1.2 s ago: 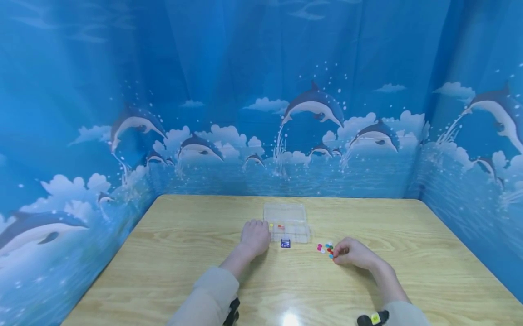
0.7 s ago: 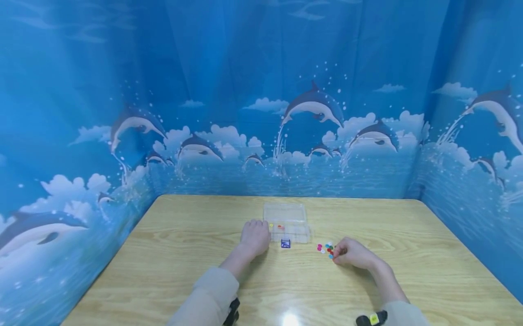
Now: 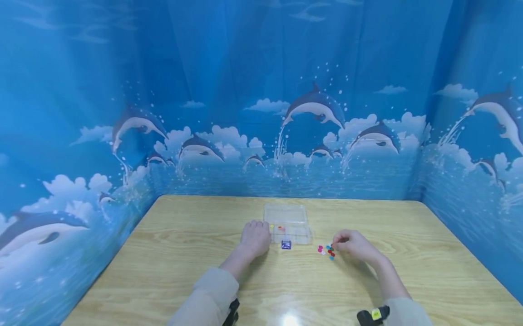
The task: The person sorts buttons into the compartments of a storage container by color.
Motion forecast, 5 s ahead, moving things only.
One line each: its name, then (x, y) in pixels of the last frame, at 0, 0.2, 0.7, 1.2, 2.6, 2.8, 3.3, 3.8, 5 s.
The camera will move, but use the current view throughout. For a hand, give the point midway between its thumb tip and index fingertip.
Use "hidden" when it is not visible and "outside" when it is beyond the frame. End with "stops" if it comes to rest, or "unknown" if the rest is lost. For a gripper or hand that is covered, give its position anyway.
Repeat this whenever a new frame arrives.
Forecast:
red-orange button: (332, 244) (329, 238) (322, 226) (311, 219) (290, 216) (286, 216) (282, 219) (280, 228) (280, 228)
right hand: (333, 246) (330, 239) (323, 226) (311, 221) (289, 217) (287, 217) (283, 220) (283, 221) (315, 217)

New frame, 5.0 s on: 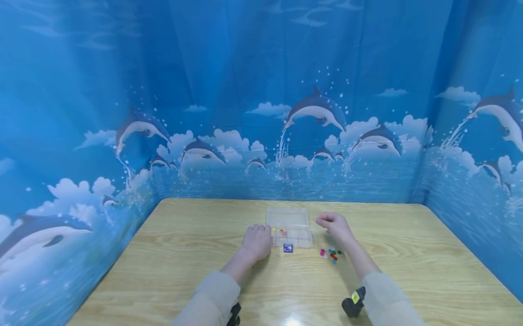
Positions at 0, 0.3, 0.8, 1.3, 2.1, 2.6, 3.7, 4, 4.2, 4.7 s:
dark green button: (339, 252) (339, 252) (339, 252) (339, 252) (339, 252) (340, 252) (334, 233) (329, 226) (324, 223) (313, 219)
right hand: (317, 220) (326, 221) (336, 234) (337, 247) (338, 252) (339, 253) (336, 234) (329, 227) (325, 224) (314, 220)

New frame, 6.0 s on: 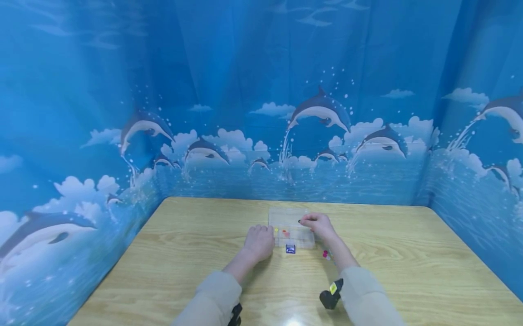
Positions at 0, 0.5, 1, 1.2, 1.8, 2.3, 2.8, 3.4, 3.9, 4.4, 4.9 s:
dark green button: (299, 221) (297, 224) (297, 233) stops
right hand: (300, 222) (299, 225) (299, 224) (301, 222) (317, 225) (334, 229) (342, 237) (339, 245) (337, 251) stops

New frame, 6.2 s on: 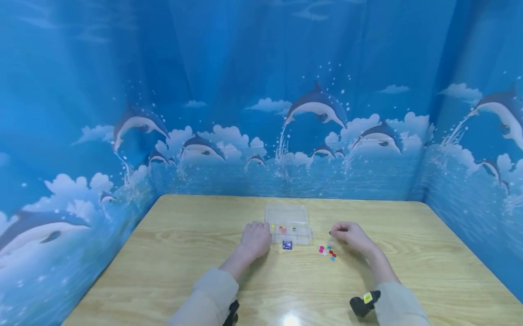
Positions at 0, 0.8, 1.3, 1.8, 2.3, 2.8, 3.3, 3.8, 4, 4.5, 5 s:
dark green button: (330, 233) (314, 219) (304, 219) (299, 218) (294, 220) (293, 221) (292, 232) stops
right hand: (331, 233) (315, 219) (306, 219) (301, 219) (296, 221) (294, 222) (294, 222) (303, 220) (310, 223) (324, 228) (330, 232)

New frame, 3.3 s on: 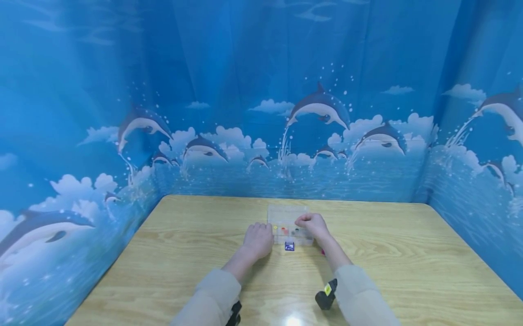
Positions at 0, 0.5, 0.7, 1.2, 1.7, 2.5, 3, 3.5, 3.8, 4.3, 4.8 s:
right hand: (297, 223) (306, 221) (312, 224) (327, 229) (333, 234) (334, 244) (334, 244) (334, 245) (335, 247) (335, 245) (334, 240)

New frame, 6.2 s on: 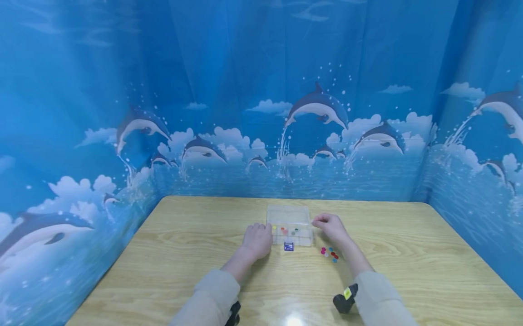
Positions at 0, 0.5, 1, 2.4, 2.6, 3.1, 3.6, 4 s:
white button: (311, 224) (307, 224) (305, 223) (304, 232) stops
right hand: (313, 223) (308, 223) (307, 222) (321, 224) (324, 223) (334, 226) (333, 235) (329, 245)

